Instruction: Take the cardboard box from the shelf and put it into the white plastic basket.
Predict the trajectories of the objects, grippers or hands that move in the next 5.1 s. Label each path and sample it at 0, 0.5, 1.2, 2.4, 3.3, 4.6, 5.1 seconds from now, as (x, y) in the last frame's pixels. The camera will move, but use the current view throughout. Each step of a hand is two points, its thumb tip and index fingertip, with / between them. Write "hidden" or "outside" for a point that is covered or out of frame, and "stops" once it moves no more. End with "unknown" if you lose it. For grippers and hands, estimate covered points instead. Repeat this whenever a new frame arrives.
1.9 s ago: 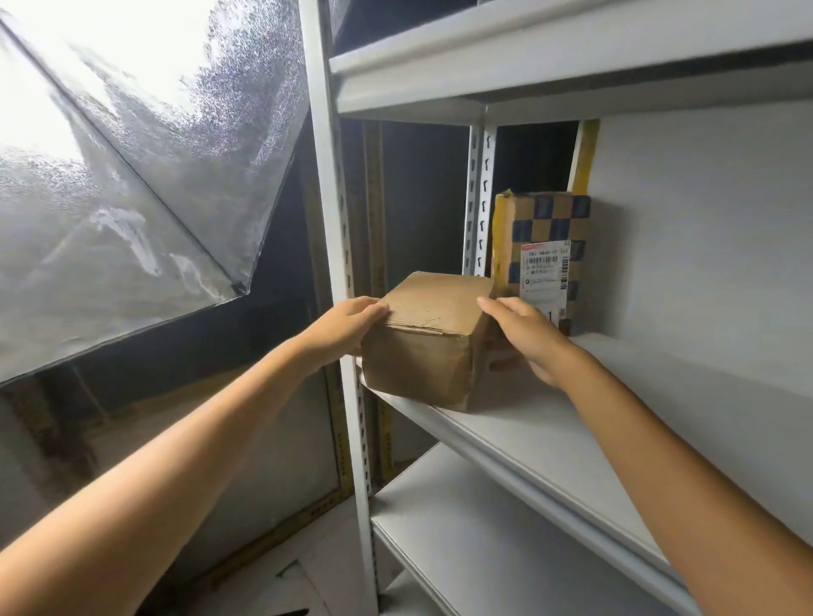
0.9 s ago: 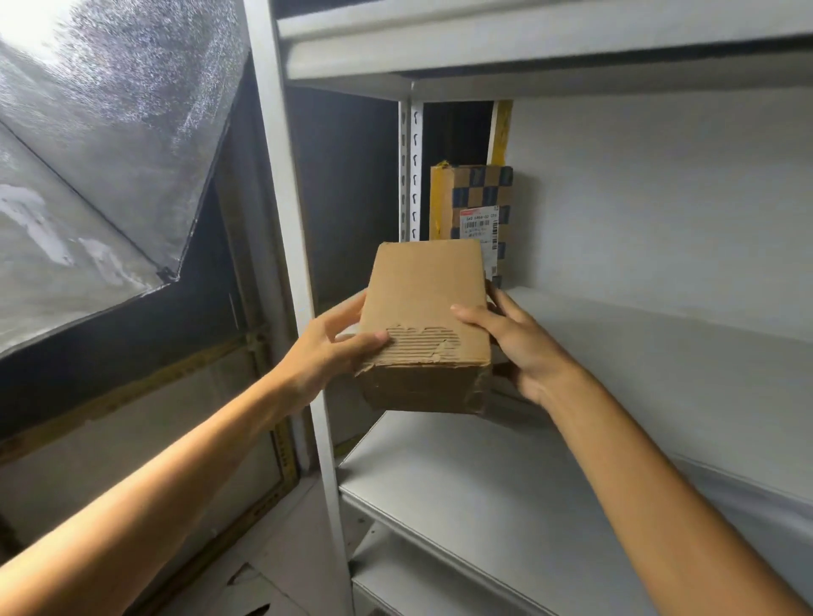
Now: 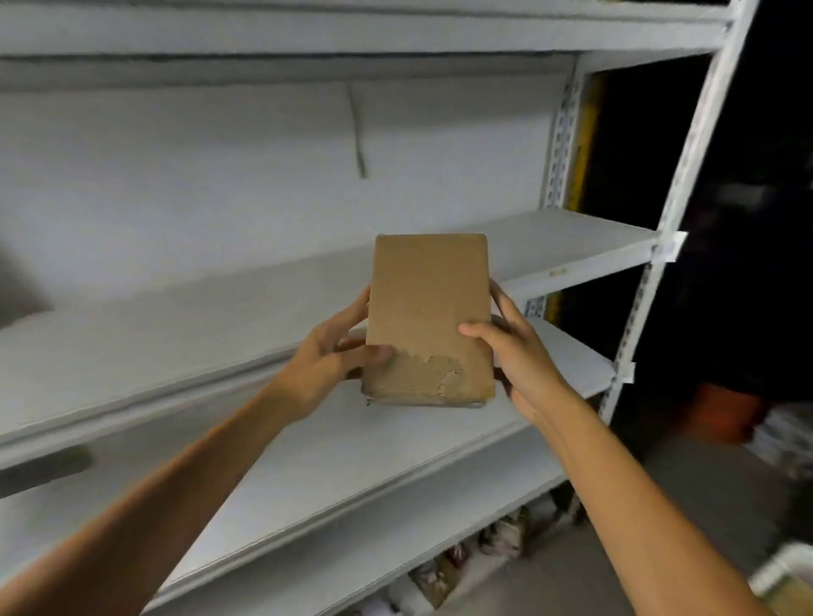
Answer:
brown cardboard box with torn patch: (429, 318) (695, 442) outside outside outside stops
left hand: (389, 350)/(387, 285) (644, 442)/(651, 382) outside outside (590, 409)/(591, 381) outside outside
right hand: (460, 327)/(475, 275) (735, 469)/(760, 432) outside outside (648, 402)/(637, 371) outside outside

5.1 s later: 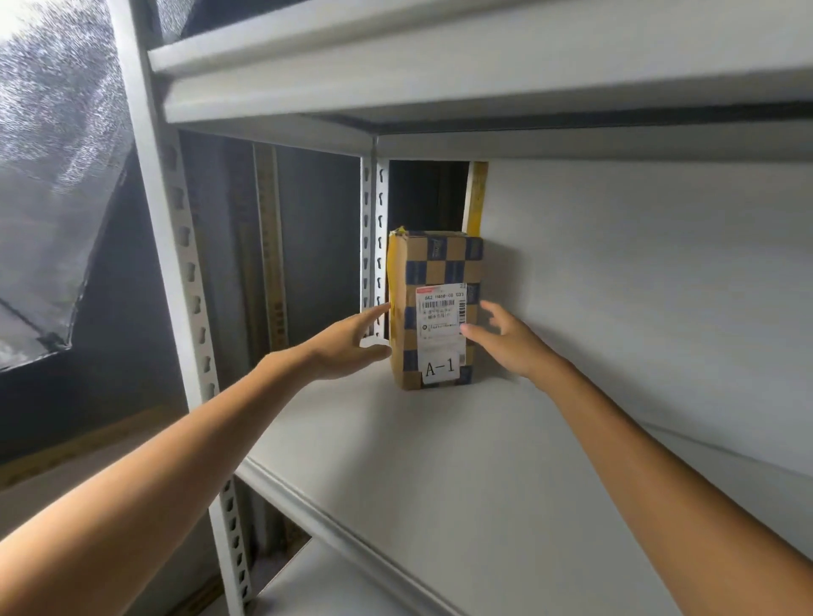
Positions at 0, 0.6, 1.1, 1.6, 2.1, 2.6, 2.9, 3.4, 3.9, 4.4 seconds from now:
blue checkered cardboard box: (434, 309) (426, 303) (430, 311) (788, 419) hidden hidden hidden hidden hidden hidden
left hand: (395, 343)/(393, 297) (408, 327)/(396, 287) (410, 337)/(397, 293) (720, 463)/(689, 348) unknown
right hand: (458, 321)/(477, 297) (432, 318)/(456, 292) (439, 323)/(458, 298) outside unknown

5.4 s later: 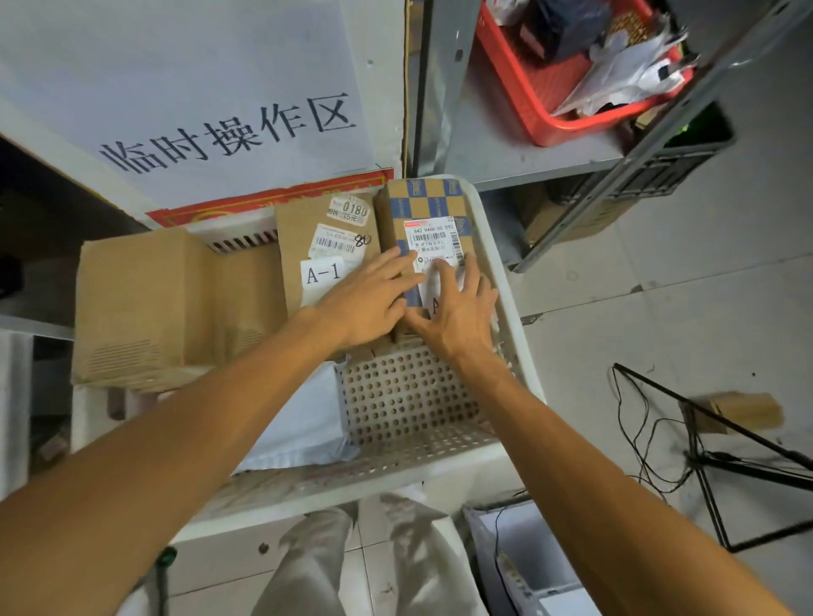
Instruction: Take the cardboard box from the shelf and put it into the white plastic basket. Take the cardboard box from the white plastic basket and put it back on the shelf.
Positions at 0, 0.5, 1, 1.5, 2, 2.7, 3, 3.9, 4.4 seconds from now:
brown cardboard box with A-1 and 0180 labels: (328, 260) (328, 260) (328, 260) (329, 263) (309, 274) (77, 222) hidden hidden hidden
left hand: (405, 295)/(426, 264) (353, 302)/(371, 266) (336, 305)/(346, 260) (303, 290)/(300, 265) (284, 322)/(274, 271) (51, 321)/outside unknown
right hand: (403, 305)/(440, 260) (407, 309)/(433, 266) (380, 285)/(400, 245) (348, 309)/(347, 259) (330, 302)/(342, 239) (189, 302)/(207, 180) outside unknown

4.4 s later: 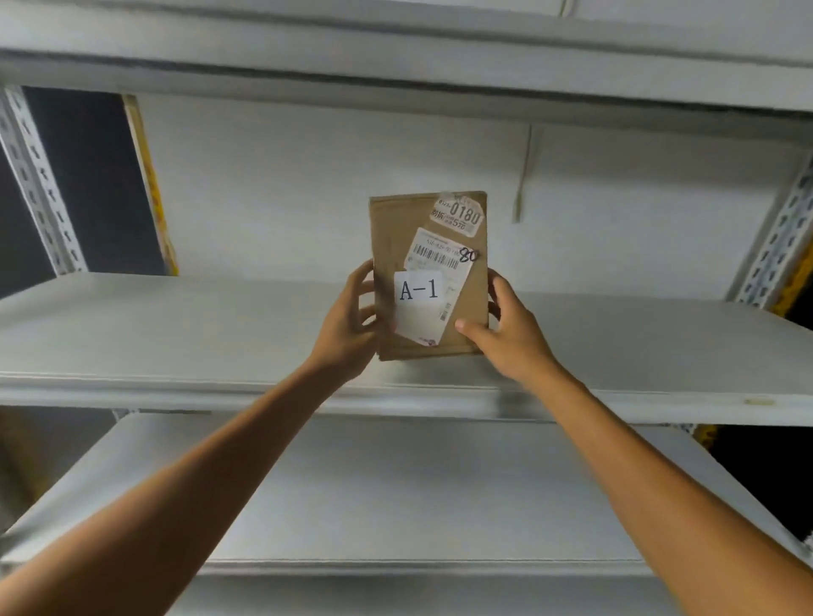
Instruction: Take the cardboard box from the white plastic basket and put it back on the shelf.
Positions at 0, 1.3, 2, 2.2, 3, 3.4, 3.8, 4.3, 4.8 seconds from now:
brown cardboard box with A-1 and 0180 labels: (429, 276) (417, 244) (406, 236) (404, 235) (418, 249) stops
left hand: (389, 322)/(379, 265) (383, 285)/(377, 241) (373, 268)/(370, 247) (376, 288)/(374, 267) (694, 427)/(722, 390) outside outside outside outside
right hand: (459, 320)/(476, 271) (438, 285)/(437, 262) (429, 275)/(433, 258) (434, 279)/(435, 272) (761, 455)/outside outside unknown

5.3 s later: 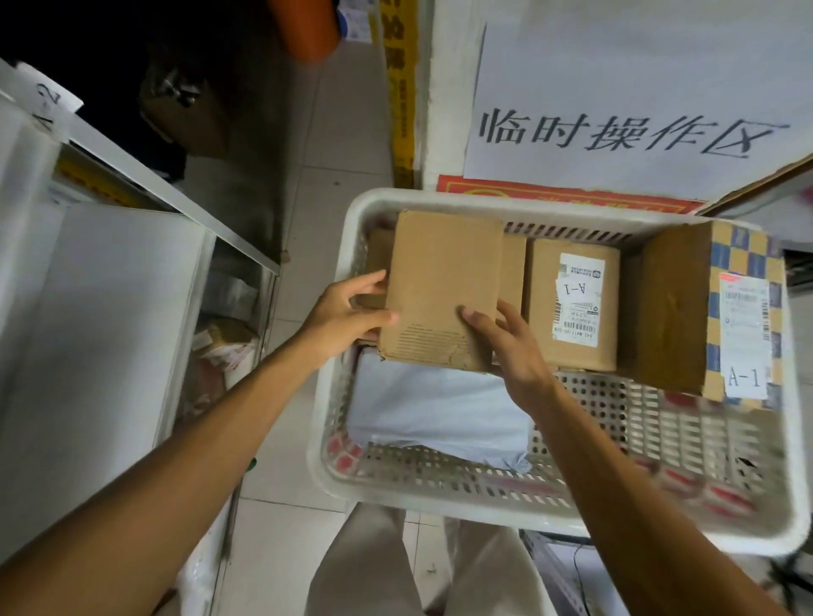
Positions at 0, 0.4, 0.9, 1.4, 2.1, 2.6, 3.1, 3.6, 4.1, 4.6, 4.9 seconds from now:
brown cardboard box with torn patch: (442, 290) (443, 289) (461, 213) hidden hidden hidden hidden hidden hidden hidden hidden
left hand: (395, 322)/(380, 274) (410, 319)/(389, 270) (392, 280)/(387, 215) unknown
right hand: (464, 309)/(472, 298) (465, 312)/(473, 290) (505, 272)/(521, 213) unknown

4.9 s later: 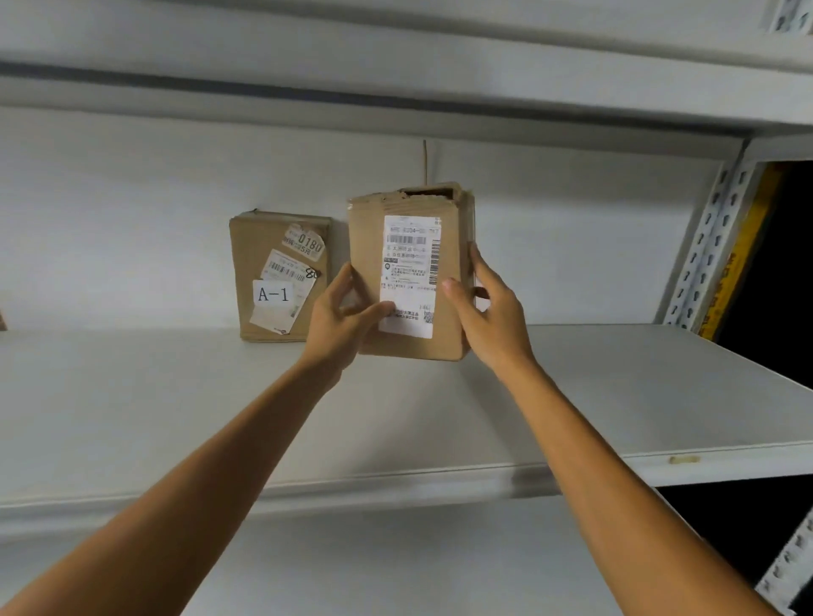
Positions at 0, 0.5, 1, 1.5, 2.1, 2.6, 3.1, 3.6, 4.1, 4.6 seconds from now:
brown cardboard box with torn patch: (412, 273) (407, 280) (389, 277) (379, 277) hidden hidden hidden hidden hidden hidden
left hand: (394, 305)/(381, 273) (387, 311)/(357, 250) (358, 320)/(376, 265) (403, 350)/(416, 315) outside unknown
right hand: (449, 281)/(467, 241) (415, 310)/(441, 260) (391, 310)/(423, 264) (447, 338)/(450, 322) outside unknown

